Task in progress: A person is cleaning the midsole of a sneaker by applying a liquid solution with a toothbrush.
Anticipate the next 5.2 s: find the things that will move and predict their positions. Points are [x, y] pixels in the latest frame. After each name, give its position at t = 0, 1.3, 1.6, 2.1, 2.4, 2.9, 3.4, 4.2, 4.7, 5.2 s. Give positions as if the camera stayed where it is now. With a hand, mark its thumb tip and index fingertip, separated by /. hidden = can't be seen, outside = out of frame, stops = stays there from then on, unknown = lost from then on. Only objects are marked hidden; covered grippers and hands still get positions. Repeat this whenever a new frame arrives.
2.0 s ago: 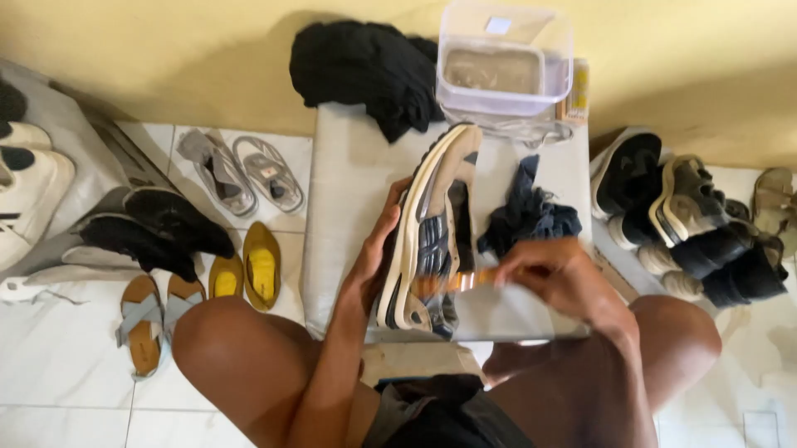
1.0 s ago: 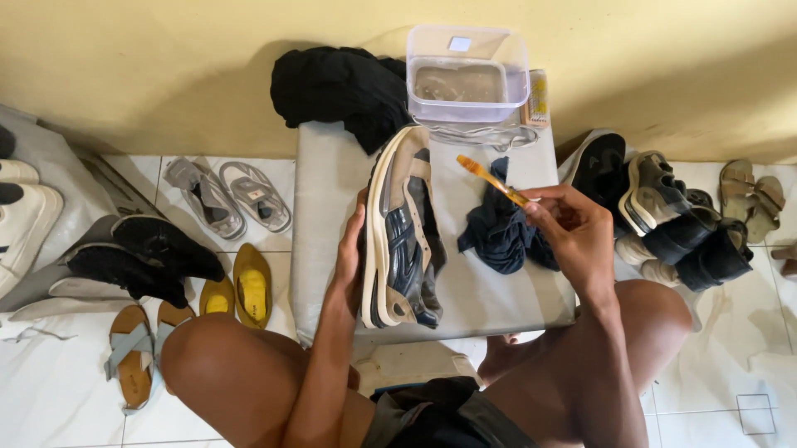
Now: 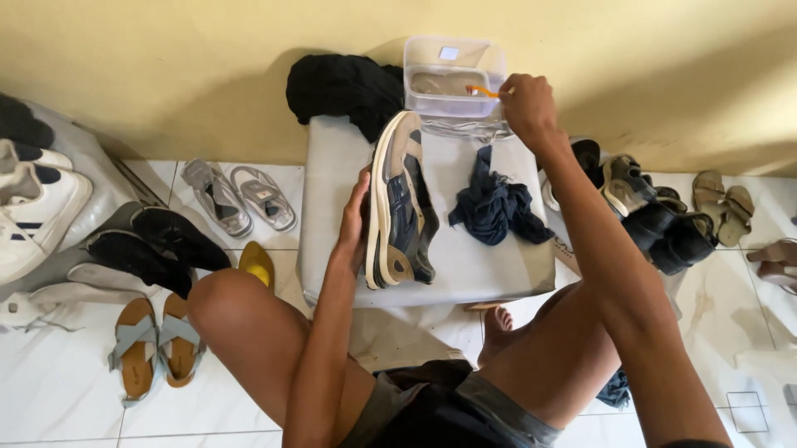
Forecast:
beige and navy sneaker: [398, 202] [406, 204] [403, 198] [402, 161] [396, 152] [401, 153] [389, 160] [387, 158] [387, 171] [383, 170]
orange toothbrush: [492, 93] [498, 111] [503, 102] [494, 105] [496, 100] [502, 99] [434, 197] [427, 205] [434, 189] [420, 213]
left hand: [368, 174]/[387, 162] [379, 166]/[389, 157] [378, 166]/[388, 162] [378, 121]/[400, 137] [368, 111]/[386, 124] [376, 115]/[387, 116] [352, 134]/[373, 142] [349, 135]/[379, 144] [330, 153]/[353, 158] [324, 156]/[349, 159]
right hand: [504, 93]/[501, 94] [506, 140]/[507, 114] [518, 129]/[514, 110] [508, 135]/[505, 116] [510, 131]/[508, 116] [516, 129]/[516, 116] [459, 207]/[457, 195] [450, 214]/[446, 213] [453, 202]/[453, 200] [441, 223]/[438, 220]

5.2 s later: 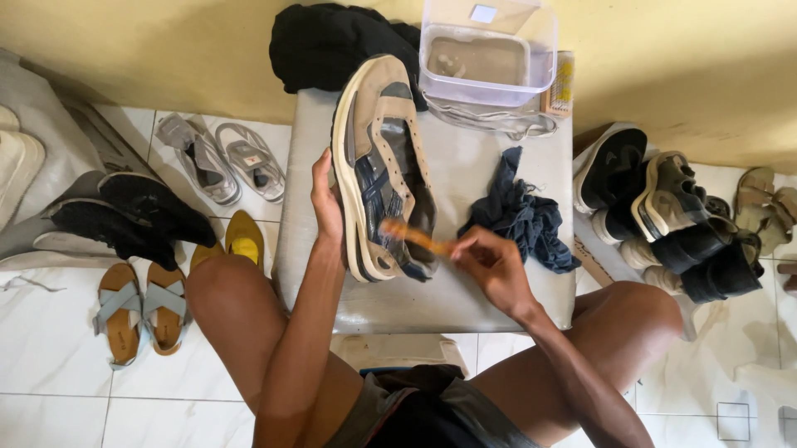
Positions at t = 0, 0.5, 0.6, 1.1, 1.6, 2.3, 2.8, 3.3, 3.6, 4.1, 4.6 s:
beige and navy sneaker: [382, 171] [375, 170] [375, 169] [384, 175] [385, 174] [389, 181] [395, 182] stops
orange toothbrush: [427, 243] [429, 248] [433, 225] [416, 265] [432, 248] [429, 246] [432, 250] [445, 224] [446, 222] [428, 243] [427, 254]
left hand: [309, 154]/[341, 153] [314, 157]/[350, 151] [316, 157]/[352, 151] [319, 160]/[351, 159] [322, 160]/[356, 153] [322, 162]/[354, 157] [322, 158]/[350, 156] [337, 161]/[363, 158] [354, 165]/[377, 155] [354, 167]/[363, 153] [352, 162]/[356, 149]
right hand: [452, 256]/[450, 254] [449, 261]/[452, 257] [457, 245]/[455, 245] [441, 270]/[440, 270] [455, 260]/[452, 260] [453, 259]/[450, 260] [455, 261]/[453, 260] [462, 235]/[458, 235] [462, 234]/[460, 235] [456, 250]/[456, 253] [448, 258]/[448, 263]

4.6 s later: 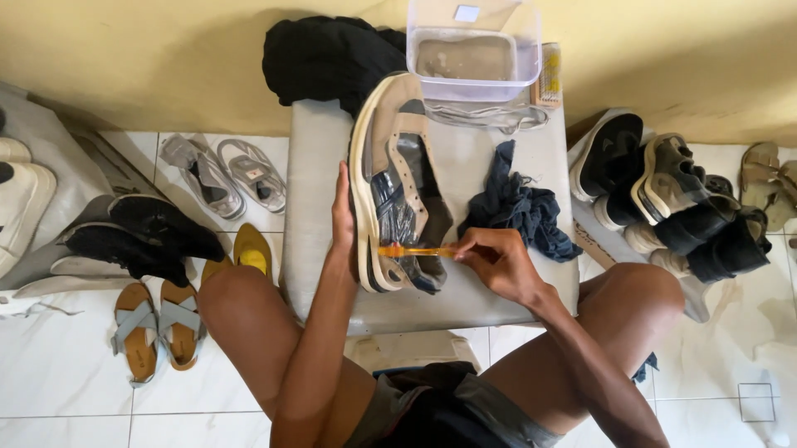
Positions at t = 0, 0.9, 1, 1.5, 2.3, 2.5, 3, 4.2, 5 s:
beige and navy sneaker: [398, 184] [385, 182] [379, 178] [369, 177] [372, 174] [377, 178] stops
orange toothbrush: [428, 251] [423, 247] [436, 219] [432, 250] [432, 248] [434, 234] [415, 259] [426, 222] [417, 230]
left hand: [349, 167]/[353, 154] [314, 167]/[344, 157] [337, 167]/[375, 153] [313, 160]/[352, 142] [315, 158]/[350, 140] [322, 164]/[348, 150] [316, 164]/[359, 145] [315, 188]/[340, 167] [317, 182]/[350, 157]
right hand: [449, 254]/[449, 258] [453, 251]/[450, 254] [459, 235]/[455, 241] [454, 255]/[453, 259] [457, 252]/[456, 259] [461, 243]/[458, 248] [434, 262]/[435, 268] [447, 239]/[443, 244] [436, 253]/[441, 259]

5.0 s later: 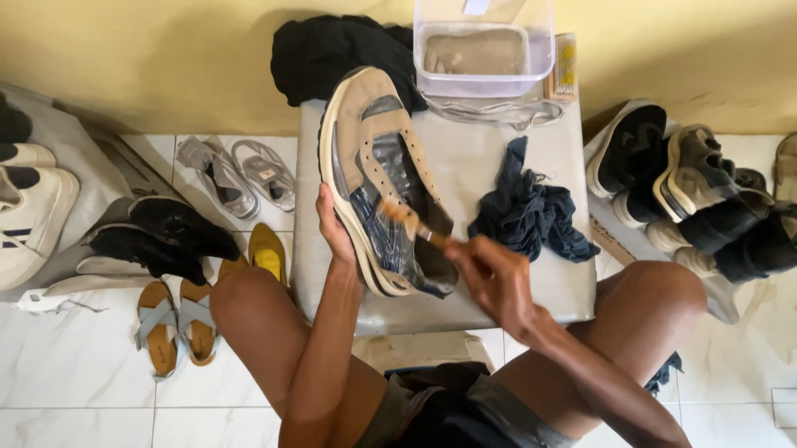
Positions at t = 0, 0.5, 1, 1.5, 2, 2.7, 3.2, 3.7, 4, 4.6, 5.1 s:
beige and navy sneaker: [382, 182] [390, 187] [397, 188] [401, 190] [399, 188] [399, 186] [394, 185] [393, 187] [396, 190] [408, 196] [416, 210]
orange toothbrush: [425, 233] [422, 228] [432, 218] [427, 232] [436, 214] [431, 226] [433, 222] [420, 259] [427, 253] [432, 230] [448, 222]
left hand: [324, 184]/[357, 157] [326, 192]/[351, 170] [335, 192]/[354, 177] [332, 197]/[353, 182] [332, 193]/[355, 177] [331, 189]/[350, 179] [333, 180]/[352, 171] [332, 175]/[357, 165] [336, 175]/[359, 165] [341, 187]/[356, 179] [362, 189]/[373, 181]
right hand: [444, 256]/[449, 262] [444, 255]/[448, 260] [459, 243]/[462, 239] [451, 252]/[459, 260] [452, 240]/[459, 253] [453, 248]/[459, 256] [454, 244]/[458, 255] [442, 269]/[452, 275] [447, 263]/[454, 270] [453, 248]/[458, 256] [473, 230]/[480, 232]

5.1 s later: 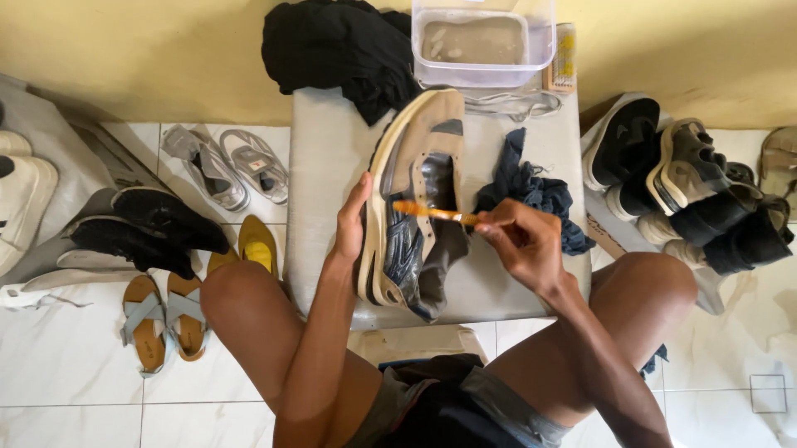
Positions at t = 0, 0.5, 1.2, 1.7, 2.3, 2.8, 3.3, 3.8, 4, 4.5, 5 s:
beige and navy sneaker: [413, 203] [416, 204] [413, 192] [408, 190] [409, 188] [409, 187] [414, 187] [411, 192] stops
orange toothbrush: [448, 215] [447, 238] [452, 200] [446, 203] [448, 217] [452, 203] [453, 177] [449, 193] [447, 217] [504, 119] [528, 35]
left hand: [358, 181]/[369, 173] [376, 180]/[384, 163] [370, 170]/[387, 146] [375, 177]/[393, 153] [370, 178]/[381, 151] [373, 173]/[400, 176] [380, 170]/[405, 176] [378, 174]/[403, 187] [377, 176]/[401, 185] stops
right hand: [474, 224]/[481, 226] [474, 235]/[480, 240] [487, 208]/[493, 212] [479, 206]/[484, 206] [476, 212]/[480, 211] [475, 202]/[486, 199] [481, 178]/[489, 179] [476, 190]/[482, 191] [470, 208]/[477, 212] [536, 134]/[533, 127] [536, 41]/[540, 34]

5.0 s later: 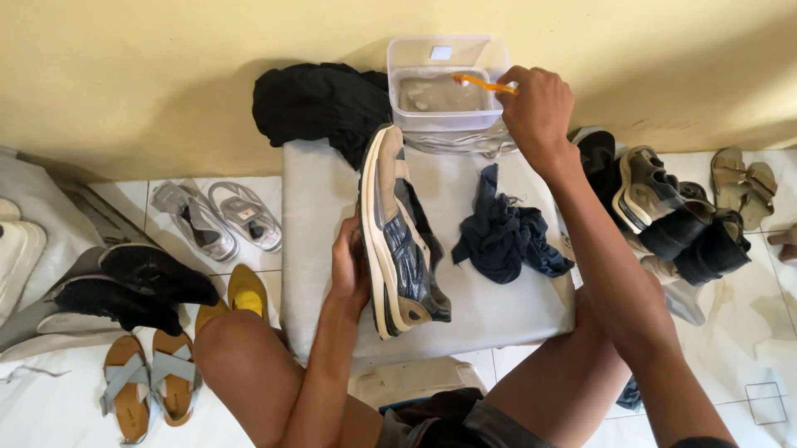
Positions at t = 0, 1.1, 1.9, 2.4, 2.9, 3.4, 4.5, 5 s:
orange toothbrush: [489, 86] [507, 99] [504, 95] [506, 95] [509, 89] [505, 88] [515, 78] [515, 79]
right hand: [497, 91]/[500, 84] [525, 125]/[521, 108] [527, 125]/[520, 109] [529, 123]/[523, 108] [533, 119]/[525, 102] [530, 120]/[523, 103] [539, 115]/[534, 96] [537, 118]/[533, 98]

